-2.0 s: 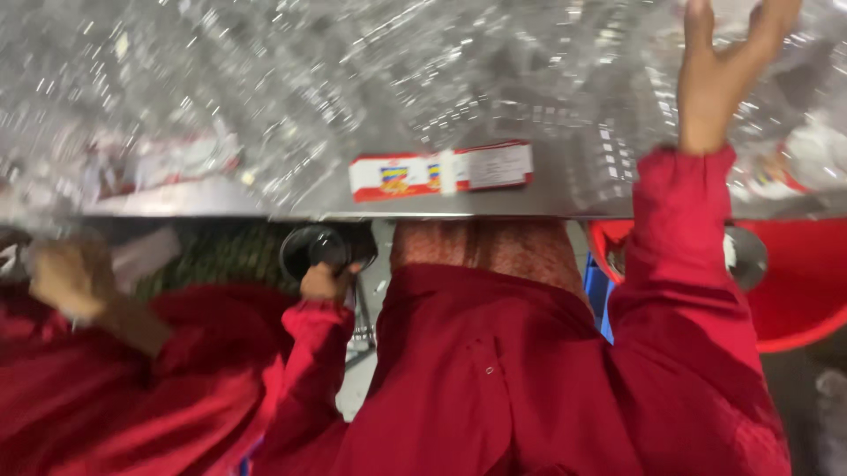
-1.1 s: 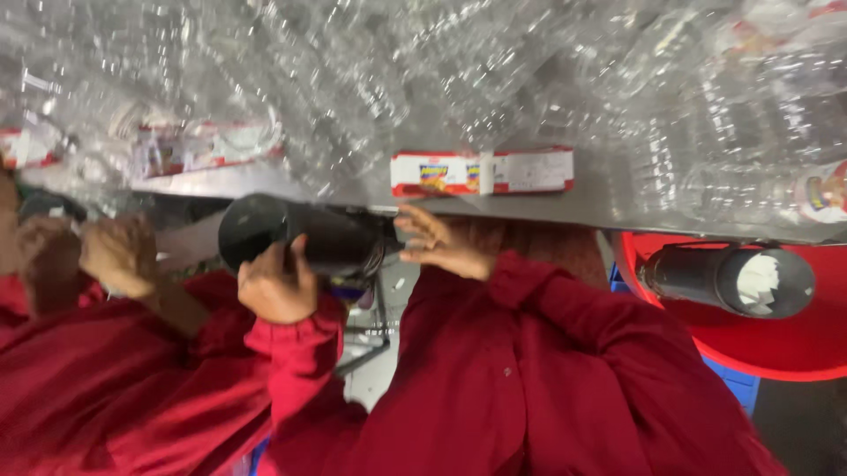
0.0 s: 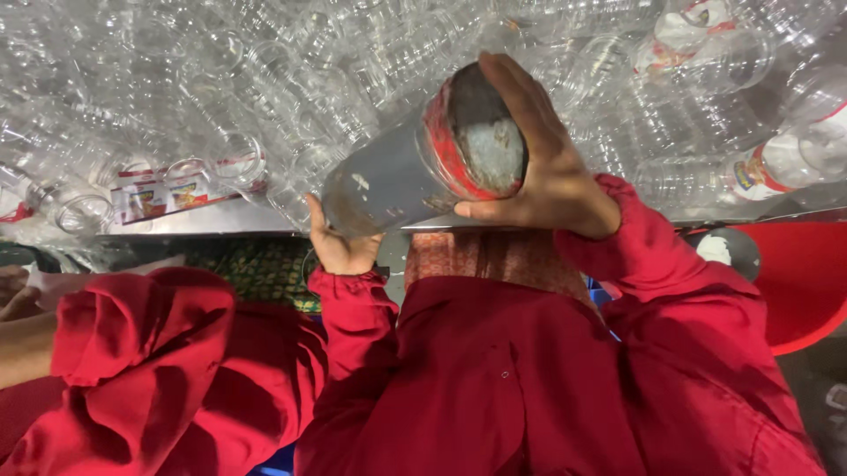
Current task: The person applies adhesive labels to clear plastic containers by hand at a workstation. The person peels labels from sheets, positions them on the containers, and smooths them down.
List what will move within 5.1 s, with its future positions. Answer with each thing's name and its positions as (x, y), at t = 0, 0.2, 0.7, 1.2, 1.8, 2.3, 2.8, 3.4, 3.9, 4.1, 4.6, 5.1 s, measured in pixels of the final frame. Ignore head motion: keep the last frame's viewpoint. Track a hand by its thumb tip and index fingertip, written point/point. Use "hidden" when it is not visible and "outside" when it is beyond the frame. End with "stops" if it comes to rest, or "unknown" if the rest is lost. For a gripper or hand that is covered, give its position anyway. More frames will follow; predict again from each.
dark metal cylinder: (421, 161) (437, 160) (438, 178) (419, 227) (340, 261) (289, 280) (295, 288) (281, 265) (278, 255) (276, 248) (291, 224) (287, 243)
clear plastic jar: hidden hidden (318, 233) (265, 281) (342, 367) (329, 367) (327, 381) (294, 369) (299, 363) (301, 355) (314, 325) (325, 334)
left hand: (305, 196)/(344, 165) (327, 190)/(364, 161) (293, 217)/(291, 185) (251, 316)/(175, 275) (350, 381)/(338, 314) (344, 366)/(308, 314) (345, 382)/(318, 332) (307, 362)/(283, 313) (310, 350)/(297, 302) (319, 344)/(297, 302) (324, 320)/(313, 265) (323, 337)/(311, 286)
right hand: (464, 208)/(494, 61) (471, 210)/(502, 48) (532, 169)/(556, 73) (496, 198)/(465, 190) (428, 231)/(398, 221) (374, 233)/(366, 227) (418, 232)/(408, 225) (409, 247)/(399, 220) (327, 283)/(295, 211) (324, 275)/(292, 207) (325, 268)/(298, 196) (308, 294)/(287, 197)

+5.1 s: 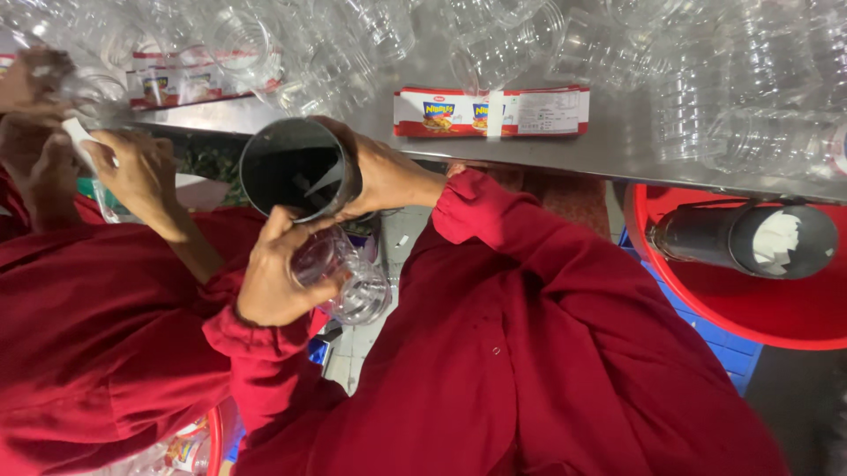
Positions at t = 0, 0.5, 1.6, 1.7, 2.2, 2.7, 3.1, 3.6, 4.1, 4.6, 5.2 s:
dark metal cylinder: (304, 175) (329, 190) (334, 197) stops
clear plastic jar: (341, 275) (356, 265) outside outside outside hidden hidden hidden hidden hidden hidden
red and white printed label: (491, 112) (491, 112) (491, 112) (491, 112) (508, 113) (763, 62) (567, 231) (545, 263) (556, 252) (428, 189) (537, 216)
left hand: (339, 277)/(330, 223) (364, 266)/(348, 226) outside/(283, 4) outside outside (514, 167)/(501, 114) (528, 212)/(536, 174) (514, 235)/(519, 231) (522, 241)/(523, 228) (387, 180)/(347, 140) (519, 236)/(513, 180)
right hand: (329, 228)/(310, 120) (372, 221)/(352, 149) (557, 161)/(566, 118) (568, 147)/(564, 118) (573, 143)/(574, 144) (785, 127)/(790, 127) (550, 211)/(551, 193) (524, 242)/(531, 229) (575, 191)/(569, 197) (519, 232)/(518, 210) (524, 242)/(528, 232)

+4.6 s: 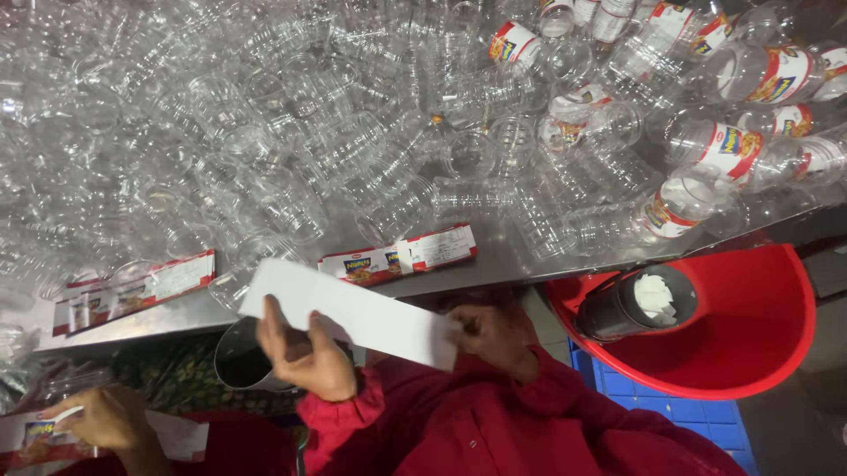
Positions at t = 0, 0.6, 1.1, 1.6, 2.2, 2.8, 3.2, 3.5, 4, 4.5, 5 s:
red and white printed label: (351, 315) (437, 315) (435, 308) (453, 319) (439, 327) (468, 335) (467, 335) (497, 348) (527, 324) (470, 379) (457, 370)
clear plastic jar: hidden hidden hidden hidden hidden (389, 210) (389, 210) (393, 185) (392, 265) (444, 345) (444, 350)
left hand: (320, 319)/(281, 295) (445, 340)/(425, 296) (447, 348)/(430, 303) (455, 352)/(442, 313) (401, 334)/(410, 296) (435, 344)/(460, 316) (433, 309)/(441, 280) (397, 189)/(381, 187) (361, 259)/(360, 265) (431, 365)/(437, 309) (422, 372)/(434, 318)
right hand: (446, 338)/(440, 321) (449, 343)/(448, 334) (456, 344)/(456, 338) (470, 324)/(474, 334) (656, 282)/(656, 280) (603, 307)/(596, 311) (483, 339)/(481, 331) (511, 330)/(509, 332) (540, 312)/(539, 312) (481, 361)/(487, 362) (466, 350)/(474, 345)

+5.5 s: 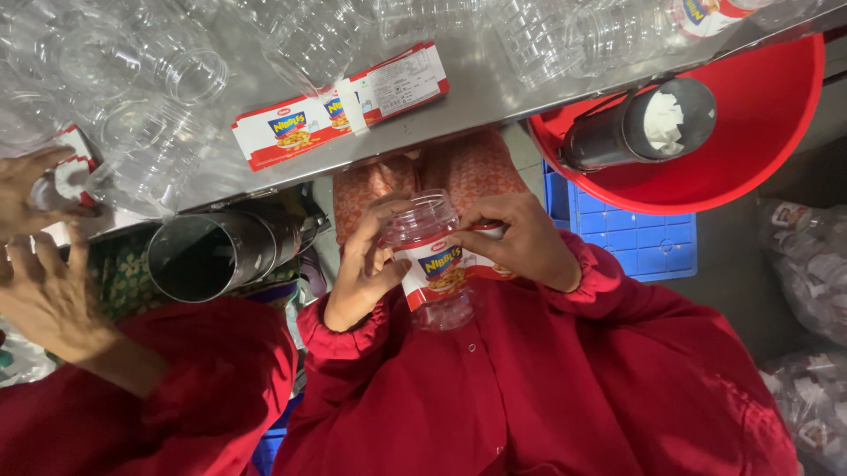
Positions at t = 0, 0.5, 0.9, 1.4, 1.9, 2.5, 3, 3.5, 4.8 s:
red and white printed label: (445, 268) (444, 271) (449, 266) (398, 216) (392, 216) (413, 205) (421, 205) hidden hidden
clear plastic jar: (434, 259) (436, 261) (439, 261) (416, 239) (383, 180) (415, 203) (427, 204) hidden hidden
red and white printed label: (340, 106) (340, 106) (340, 106) (340, 106) (340, 106) (340, 106) (340, 106) (340, 106) (475, 12)
left hand: (404, 269)/(410, 210) (406, 271)/(412, 213) (412, 270)/(410, 207) (357, 213)/(364, 228) (334, 217)/(341, 222) (388, 250)/(380, 241) (377, 244)/(364, 234) (378, 185)/(347, 158) (383, 174)/(367, 142)
right hand: (454, 241)/(463, 232) (454, 242)/(463, 232) (458, 238)/(470, 215) (464, 261)/(434, 210) (451, 288)/(438, 244) (447, 227)/(448, 213) (468, 219)/(468, 138) outside (550, 18)/(542, 5)

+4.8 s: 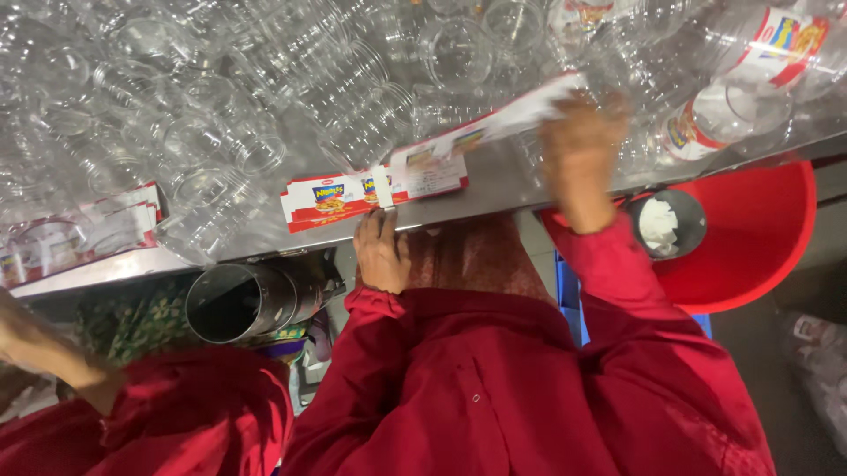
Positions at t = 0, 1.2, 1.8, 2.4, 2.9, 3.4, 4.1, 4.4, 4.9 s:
red and white printed label: (487, 128) (452, 286) (392, 240) (433, 250) (418, 250) (427, 242) (427, 241) (437, 253) (434, 273)
left hand: (402, 237)/(391, 209) (453, 279)/(455, 270) (387, 252)/(347, 219) (440, 274)/(429, 233) (435, 268)/(408, 229) (449, 274)/(420, 226) (420, 273)/(409, 223) (400, 269)/(394, 225) (395, 267)/(393, 226)
right hand: (550, 128)/(543, 118) (455, 269)/(454, 263) (447, 288)/(441, 259) (451, 279)/(452, 268) (446, 273)/(440, 255) (444, 272)/(452, 266) (588, 200)/(577, 218) (666, 203)/(671, 194) (659, 200)/(658, 190)

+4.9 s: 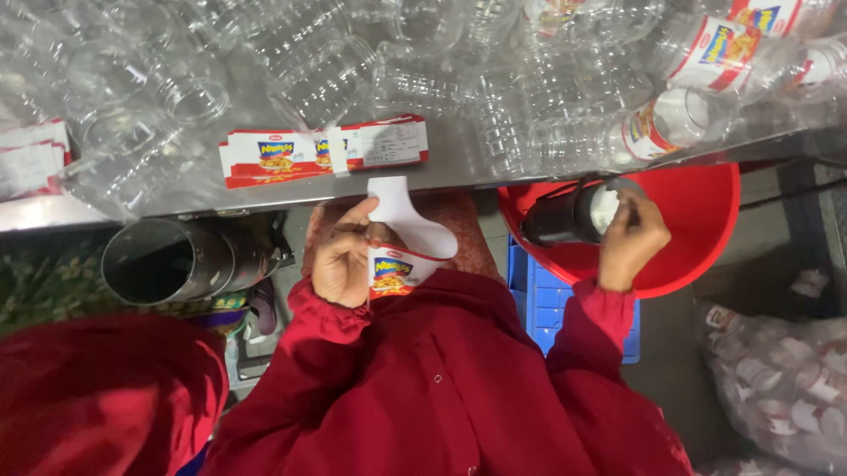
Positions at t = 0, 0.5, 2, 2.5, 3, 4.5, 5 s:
red and white printed label: (404, 251) (427, 241) (421, 288) (418, 286) (400, 272) (386, 247) hidden
clear plastic jar: (322, 85) (322, 85) (408, 280) (411, 280) (396, 276) (375, 251) hidden
left hand: (363, 242)/(365, 198) (371, 216)/(370, 181) (396, 292)/(389, 233) (398, 288)/(392, 234) (364, 255)/(359, 256) (349, 265)/(341, 277) (292, 242)/(268, 230)
right hand: (627, 199)/(628, 189) (457, 250)/(461, 242) (438, 266)/(448, 263) (433, 265)/(446, 254) (445, 291)/(422, 251) (419, 262)/(430, 182) (606, 34)/outside

